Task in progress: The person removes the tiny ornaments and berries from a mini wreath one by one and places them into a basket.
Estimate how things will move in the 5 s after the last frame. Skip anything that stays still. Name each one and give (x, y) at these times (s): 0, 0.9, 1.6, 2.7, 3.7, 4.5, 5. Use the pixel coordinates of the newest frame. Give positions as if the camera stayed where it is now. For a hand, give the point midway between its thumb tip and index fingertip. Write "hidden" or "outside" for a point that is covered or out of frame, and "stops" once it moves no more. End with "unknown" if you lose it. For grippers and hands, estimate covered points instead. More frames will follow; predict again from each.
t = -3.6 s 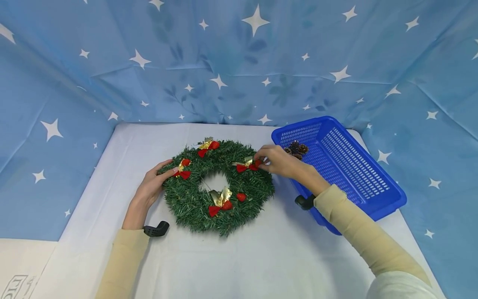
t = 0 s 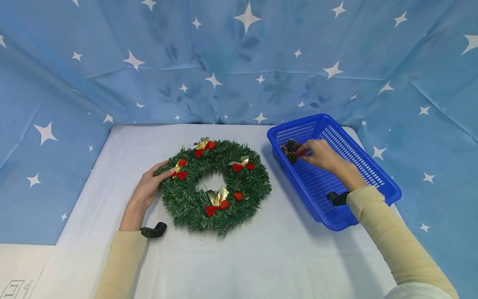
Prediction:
right hand: (304, 156) (305, 157) (305, 156) (295, 141) (272, 136) (258, 138) (251, 138)

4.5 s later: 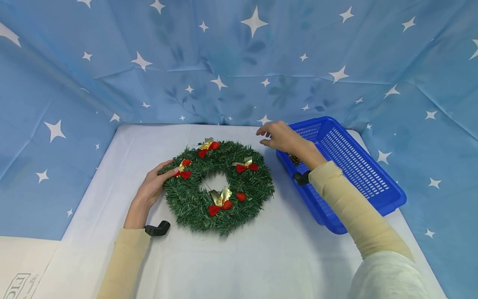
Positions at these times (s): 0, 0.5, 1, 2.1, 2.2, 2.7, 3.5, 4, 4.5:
right hand: (262, 139) (255, 139) (248, 139) (232, 142) (230, 143) (223, 144) (213, 148) (215, 147) (220, 146)

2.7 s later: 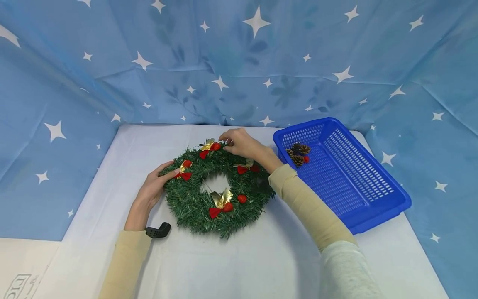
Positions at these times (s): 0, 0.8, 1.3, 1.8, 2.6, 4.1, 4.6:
small red berry ornament: (217, 146) (217, 145) (217, 145) (223, 143) (235, 144) (274, 138) (288, 140)
right hand: (224, 145) (214, 149) (216, 148) (222, 147) (234, 147) (273, 142) (287, 143)

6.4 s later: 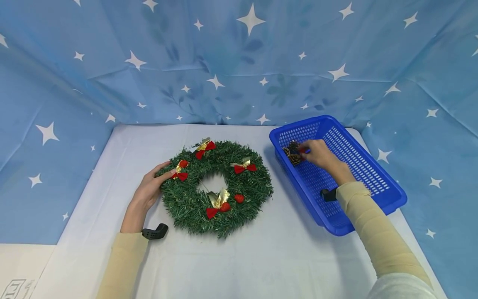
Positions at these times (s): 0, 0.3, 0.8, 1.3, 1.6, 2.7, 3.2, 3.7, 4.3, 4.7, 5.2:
right hand: (304, 152) (304, 152) (301, 149) (296, 148) (291, 151) (264, 178) (252, 193) (243, 199) (240, 202) (241, 201) (244, 197)

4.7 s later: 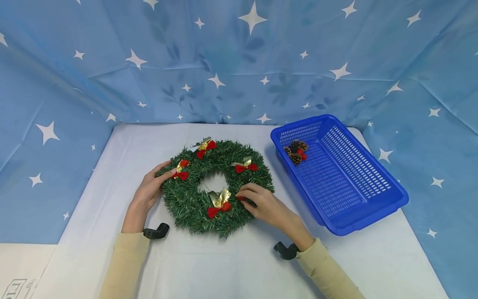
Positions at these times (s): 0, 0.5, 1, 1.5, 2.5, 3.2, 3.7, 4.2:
small red berry ornament: (240, 198) (244, 194) (250, 190) (261, 182) (286, 164) (296, 153) (301, 150) (302, 153)
right hand: (242, 201) (246, 197) (253, 193) (263, 185) (289, 168) (300, 155) (305, 153) (308, 156)

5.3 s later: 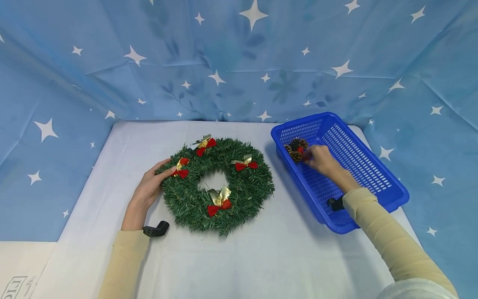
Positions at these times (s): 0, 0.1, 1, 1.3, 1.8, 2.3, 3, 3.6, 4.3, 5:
small red berry ornament: (184, 161) (184, 161) (184, 161) (184, 161) (184, 161) (184, 161) (184, 161) (184, 161) (194, 157) (195, 156)
right hand: (310, 160) (309, 160) (297, 146) (289, 142) (267, 142) (249, 144) (225, 148) (208, 151) (199, 155) (195, 161)

